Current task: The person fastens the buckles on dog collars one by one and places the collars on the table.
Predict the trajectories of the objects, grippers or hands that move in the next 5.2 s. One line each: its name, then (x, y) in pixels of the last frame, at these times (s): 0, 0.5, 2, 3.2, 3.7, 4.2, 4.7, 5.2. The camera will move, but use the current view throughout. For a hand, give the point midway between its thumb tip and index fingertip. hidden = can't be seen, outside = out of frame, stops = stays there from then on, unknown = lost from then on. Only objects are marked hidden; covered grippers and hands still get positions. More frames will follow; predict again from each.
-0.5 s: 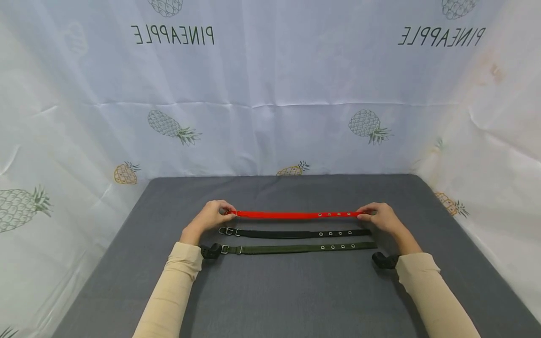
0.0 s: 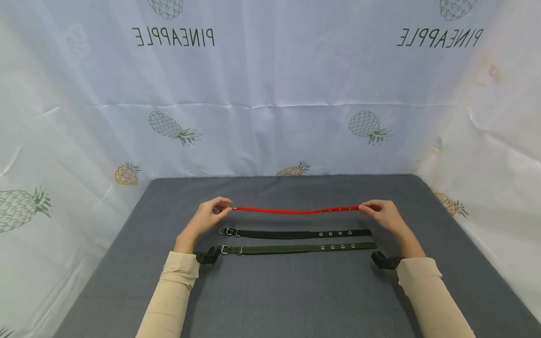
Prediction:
red dog collar: (297, 212) (297, 209) (295, 213) (294, 225) (295, 232) (296, 235) stops
left hand: (230, 210) (230, 213) (249, 207) (265, 206) (269, 206) (272, 207) stops
right hand: (362, 209) (368, 207) (338, 199) (314, 200) (305, 204) (300, 206) stops

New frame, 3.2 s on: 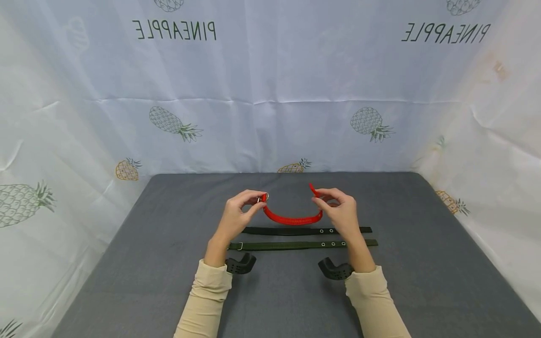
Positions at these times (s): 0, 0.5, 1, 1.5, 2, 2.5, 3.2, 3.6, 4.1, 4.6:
red dog collar: (295, 222) (296, 229) (297, 232) (297, 237) (298, 233) (297, 231) (297, 232) (297, 233) (296, 233) (296, 237)
left hand: (266, 202) (270, 203) (273, 203) (275, 205) (277, 204) (281, 206) (283, 208) (283, 209) (287, 212) (291, 213)
right hand: (315, 197) (307, 201) (301, 203) (298, 207) (301, 204) (297, 208) (295, 209) (294, 209) stops

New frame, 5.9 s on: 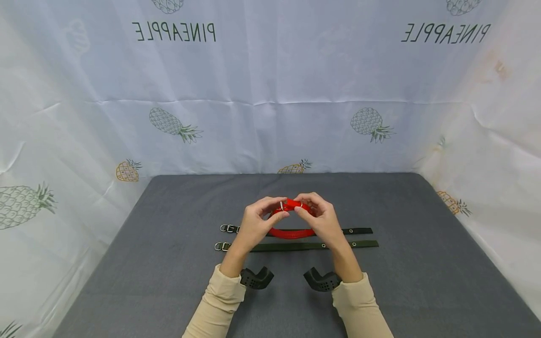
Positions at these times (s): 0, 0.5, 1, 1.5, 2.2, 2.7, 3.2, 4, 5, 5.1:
left hand: (287, 209) (286, 209) (288, 211) (285, 209) (288, 210) (287, 212) (284, 210) (281, 207) stops

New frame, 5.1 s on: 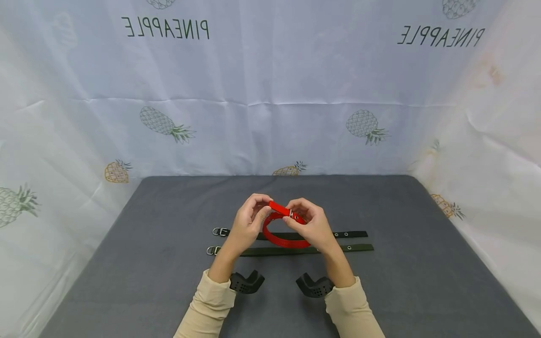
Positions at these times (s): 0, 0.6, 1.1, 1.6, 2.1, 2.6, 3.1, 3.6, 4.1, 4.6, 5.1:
left hand: (272, 208) (260, 200) (270, 203) (281, 214) stops

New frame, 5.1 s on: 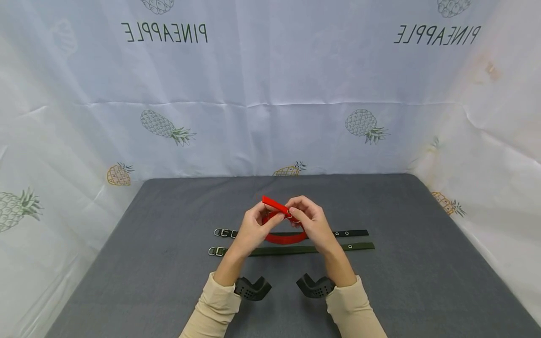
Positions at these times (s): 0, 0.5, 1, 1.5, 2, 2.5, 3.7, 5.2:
red dog collar: (286, 239) (284, 239) (284, 237) (286, 237) (286, 235) (286, 231) (283, 226) (285, 236)
right hand: (288, 209) (291, 208) (287, 212) (292, 213) (298, 212) (296, 214) (294, 218) (294, 219)

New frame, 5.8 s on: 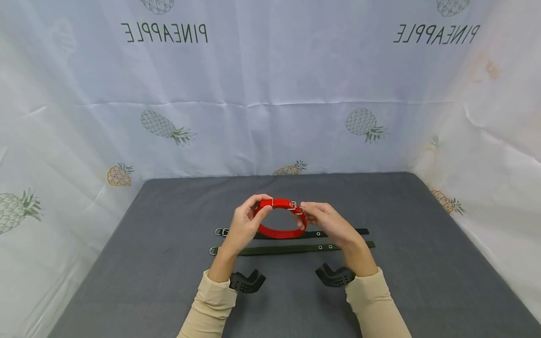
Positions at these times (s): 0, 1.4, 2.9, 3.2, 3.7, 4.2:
red dog collar: (281, 234) (297, 219) (324, 195) stops
left hand: (273, 207) (271, 204) (240, 217) stops
right hand: (298, 213) (315, 209) (338, 205) (339, 206) (338, 213) (336, 218)

